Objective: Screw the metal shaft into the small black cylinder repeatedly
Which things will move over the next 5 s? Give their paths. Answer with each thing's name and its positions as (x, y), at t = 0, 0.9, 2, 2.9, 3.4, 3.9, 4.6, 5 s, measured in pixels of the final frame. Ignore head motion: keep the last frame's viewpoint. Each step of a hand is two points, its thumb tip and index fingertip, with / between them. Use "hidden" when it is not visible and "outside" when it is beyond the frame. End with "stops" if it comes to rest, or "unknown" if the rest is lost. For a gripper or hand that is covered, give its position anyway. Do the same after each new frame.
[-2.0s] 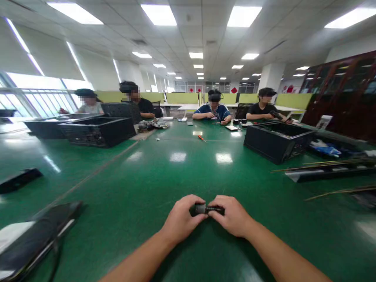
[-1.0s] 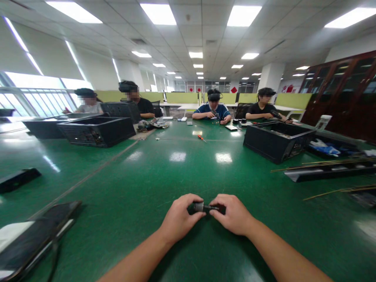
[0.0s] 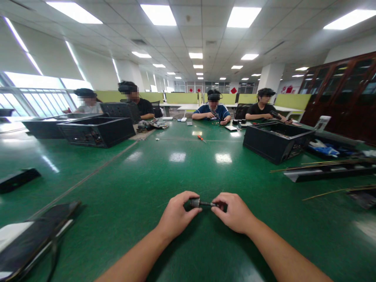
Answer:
metal shaft with cylindrical base: (195, 203) (114, 185) hidden (108, 209) (108, 209) (158, 203) (202, 198) (202, 206)
left hand: (199, 209)/(199, 200) (123, 186)/(120, 184) (132, 179)/(113, 170) unknown
right hand: (214, 209)/(212, 208) (215, 208)/(212, 205) (210, 209)/(207, 206) (209, 208)/(202, 212) (208, 212)/(201, 214) (207, 213)/(201, 215) (224, 210)/(217, 188) (215, 217)/(213, 205)

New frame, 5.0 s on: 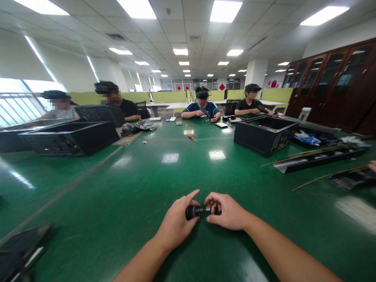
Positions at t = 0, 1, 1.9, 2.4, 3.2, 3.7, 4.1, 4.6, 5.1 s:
metal shaft with cylindrical base: (194, 211) (196, 212) (196, 210) (195, 209) (193, 206) (192, 205) (187, 198) (147, 214) (85, 239)
small black ribbed cylinder: (213, 209) (213, 210) (213, 211) (212, 209) (211, 208) (214, 206) (217, 199) (216, 201) (208, 208)
left hand: (194, 216)/(199, 192) (200, 218)/(200, 193) (199, 217)/(199, 193) (198, 215)/(199, 194) (197, 212)/(201, 200) (195, 209)/(198, 199) (190, 201)/(193, 190) unknown
right hand: (209, 221)/(206, 209) (207, 216)/(206, 214) (211, 216)/(210, 214) (212, 215)/(210, 212) (212, 214)/(212, 211) (213, 212)/(213, 208) (217, 204)/(217, 201) (215, 205)/(215, 203) (208, 215)/(205, 210)

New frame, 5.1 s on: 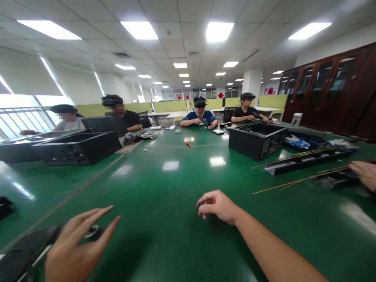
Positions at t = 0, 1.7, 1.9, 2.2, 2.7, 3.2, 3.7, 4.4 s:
metal shaft with cylindrical base: (92, 232) (92, 232) (92, 232) (113, 222) (142, 209) (187, 214) stops
small black ribbed cylinder: (199, 206) hidden hidden hidden hidden (205, 212) (202, 214) (203, 214)
right hand: (198, 211)/(197, 208) (196, 225)/(191, 220) (196, 225)/(190, 221) (195, 226)/(191, 221) (194, 227)/(189, 215) (198, 222)/(194, 210) (196, 223)/(194, 217) (198, 220)/(197, 218)

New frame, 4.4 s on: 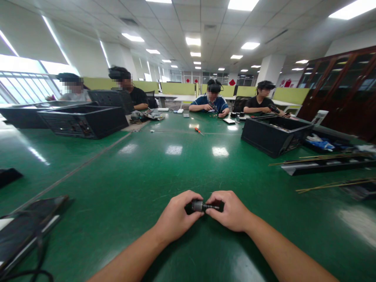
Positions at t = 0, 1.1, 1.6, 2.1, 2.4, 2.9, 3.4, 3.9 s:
metal shaft with cylindrical base: (197, 206) (196, 205) (195, 204) (194, 202) (193, 201) (193, 201) (183, 188) (138, 185)
small black ribbed cylinder: (214, 207) (214, 206) (215, 204) (216, 203) (216, 203) (218, 202) (221, 195) (220, 191)
left hand: (200, 213)/(203, 203) (199, 211)/(201, 201) (197, 210)/(199, 200) (197, 208)/(198, 198) (196, 208)/(197, 198) (196, 207)/(197, 197) (189, 191)/(186, 184) (146, 184)/(142, 181)
right hand: (209, 212)/(207, 210) (213, 211)/(211, 208) (213, 210)/(212, 209) (214, 208)/(214, 207) (215, 208)/(214, 206) (216, 207)/(216, 206) (218, 199)/(217, 198) (218, 196)/(216, 196)

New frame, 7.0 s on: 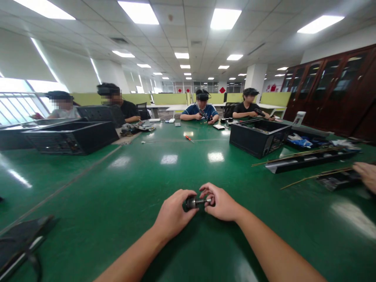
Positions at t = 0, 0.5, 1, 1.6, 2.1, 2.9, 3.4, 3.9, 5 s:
metal shaft with cylindrical base: (192, 204) (185, 204) (185, 206) (185, 206) (185, 206) (184, 204) (183, 203) (182, 201) (137, 184)
small black ribbed cylinder: (210, 201) (204, 204) (204, 205) (204, 206) (203, 206) (203, 204) stops
left hand: (194, 209)/(196, 198) (191, 210)/(193, 202) (193, 211)/(193, 202) (193, 211)/(193, 203) (192, 212)/(193, 202) (191, 210)/(192, 201) (188, 208)/(190, 199) (187, 207)/(188, 197) (143, 183)/(140, 180)
right hand: (208, 210)/(200, 192) (203, 212)/(198, 204) (199, 211)/(199, 209) (200, 211)/(199, 208) (201, 210)/(201, 208) (203, 209)/(202, 206) stops

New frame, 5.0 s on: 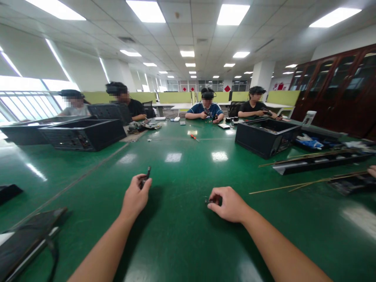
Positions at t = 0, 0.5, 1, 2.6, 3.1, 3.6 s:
metal shaft with cylindrical base: (145, 180) (79, 220) (80, 226) (80, 226) (80, 226) hidden
small black ribbed cylinder: (212, 201) (210, 203) (201, 206) hidden hidden hidden
left hand: (150, 179)/(147, 176) (92, 212)/(86, 209) (153, 212)/(152, 197) unknown
right hand: (210, 206)/(211, 204) (209, 208)/(209, 205) (201, 209)/(199, 212) (206, 205)/(202, 202) stops

